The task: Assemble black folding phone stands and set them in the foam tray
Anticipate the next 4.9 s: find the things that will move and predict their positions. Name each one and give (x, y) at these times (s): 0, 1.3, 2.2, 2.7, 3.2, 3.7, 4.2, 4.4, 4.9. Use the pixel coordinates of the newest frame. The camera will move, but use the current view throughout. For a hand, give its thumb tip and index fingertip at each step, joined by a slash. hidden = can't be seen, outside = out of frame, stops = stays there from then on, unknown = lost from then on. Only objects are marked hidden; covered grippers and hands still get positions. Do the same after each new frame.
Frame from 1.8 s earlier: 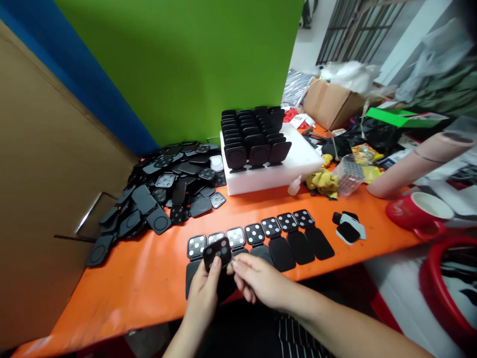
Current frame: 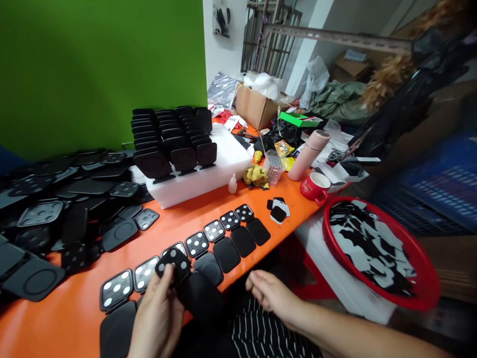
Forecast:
black folding phone stand: (189, 282) (270, 213) (264, 211) (261, 212) stops
small white glue bottle: (233, 184) (233, 184) (233, 184) (233, 184) (233, 184) (266, 187) (268, 191) stops
left hand: (181, 265)/(185, 262) (267, 197)/(266, 197) (272, 238)/(265, 217) (271, 239)/(271, 222) (280, 250)/(276, 233) unknown
right hand: (252, 270)/(250, 287) (278, 207)/(270, 202) (267, 216)/(264, 206) (269, 217)/(257, 212) (239, 177)/(228, 182) (261, 184)/(262, 186) (265, 185)/(264, 189) stops

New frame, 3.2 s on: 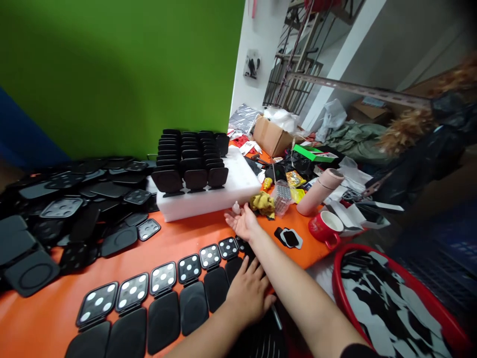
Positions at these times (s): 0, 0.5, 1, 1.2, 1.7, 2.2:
small white glue bottle: (236, 208) (272, 218) (274, 223) (274, 223) (273, 222) (277, 226)
right hand: (245, 202)/(234, 206) (267, 214)/(268, 215) (271, 215)/(270, 219) (270, 215)/(269, 219) (270, 215)/(268, 220) (276, 217)/(271, 222)

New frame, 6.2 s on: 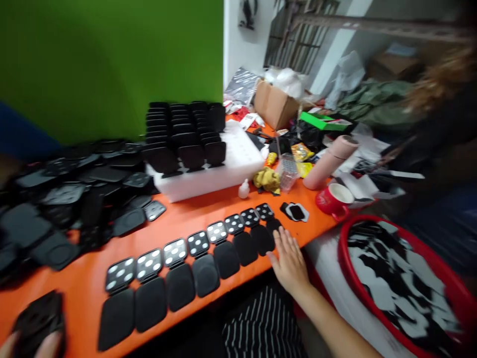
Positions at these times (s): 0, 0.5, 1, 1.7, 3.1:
stack of black cover plates: hidden (39, 314) (59, 300) (138, 296) (176, 281)
stack of black cover plates: hidden outside outside outside (150, 292)
right hand: (270, 254)/(275, 233) (252, 261)/(253, 240) (215, 279)/(208, 265) (161, 292)/(157, 285) (184, 280)/(185, 276)

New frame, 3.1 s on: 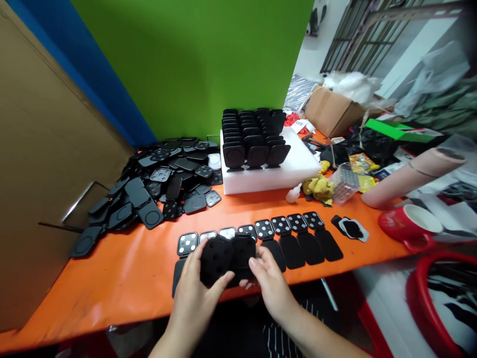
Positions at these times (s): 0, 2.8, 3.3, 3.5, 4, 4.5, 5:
small white glue bottle: (294, 194) (294, 194) (294, 194) (294, 194) (320, 191) (334, 207) (317, 209)
right hand: (251, 257)/(248, 255) (228, 306)/(219, 305) (313, 201)/(306, 200) (311, 189)/(298, 190) (319, 187)/(318, 188) (334, 197)/(327, 203) (313, 201)/(308, 206)

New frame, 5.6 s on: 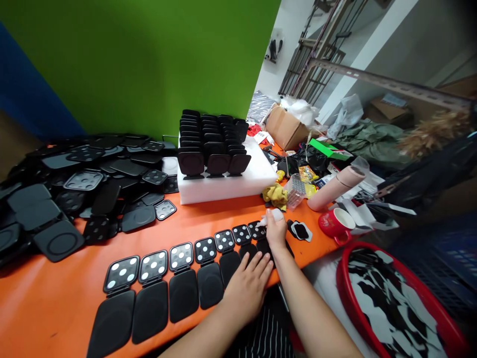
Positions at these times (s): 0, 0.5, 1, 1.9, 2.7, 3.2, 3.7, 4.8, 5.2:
small white glue bottle: (272, 217) (274, 218) (276, 220) (269, 226) (262, 224) (259, 223) (257, 217) (242, 219) (224, 233)
left hand: (270, 288)/(275, 263) (269, 289)/(276, 264) (269, 289)/(276, 264) (267, 286)/(275, 263) (269, 289)/(274, 265) (268, 288)/(274, 266) (270, 289)/(275, 264) (276, 296)/(275, 264) (221, 306)/(232, 290)
right hand: (269, 210)/(266, 215) (271, 211)/(269, 215) (273, 213)/(271, 218) (270, 219)/(265, 222) (260, 218)/(255, 222) (256, 219)/(254, 222) (253, 212)/(252, 216) (238, 213)/(236, 218) (217, 230)/(217, 235)

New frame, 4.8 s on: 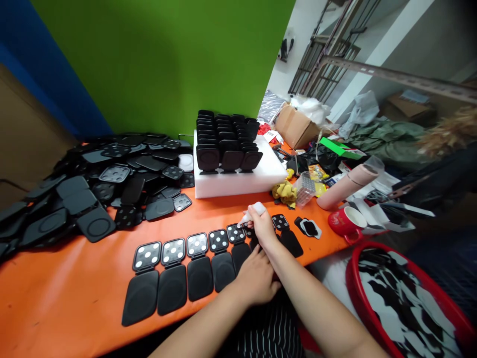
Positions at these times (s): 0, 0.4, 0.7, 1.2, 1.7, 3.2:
small white glue bottle: (254, 212) (237, 223) (234, 223) (228, 221) (212, 225) (177, 227)
left hand: (286, 284)/(285, 256) (235, 287)/(245, 275) (226, 288)/(237, 278) (227, 288)/(236, 279) (225, 288)/(236, 280) (195, 300)/(199, 305)
right hand: (251, 206)/(248, 211) (231, 221)/(231, 226) (228, 222)/(229, 226) (221, 218)/(220, 223) (205, 223)/(207, 226) (168, 227)/(171, 230)

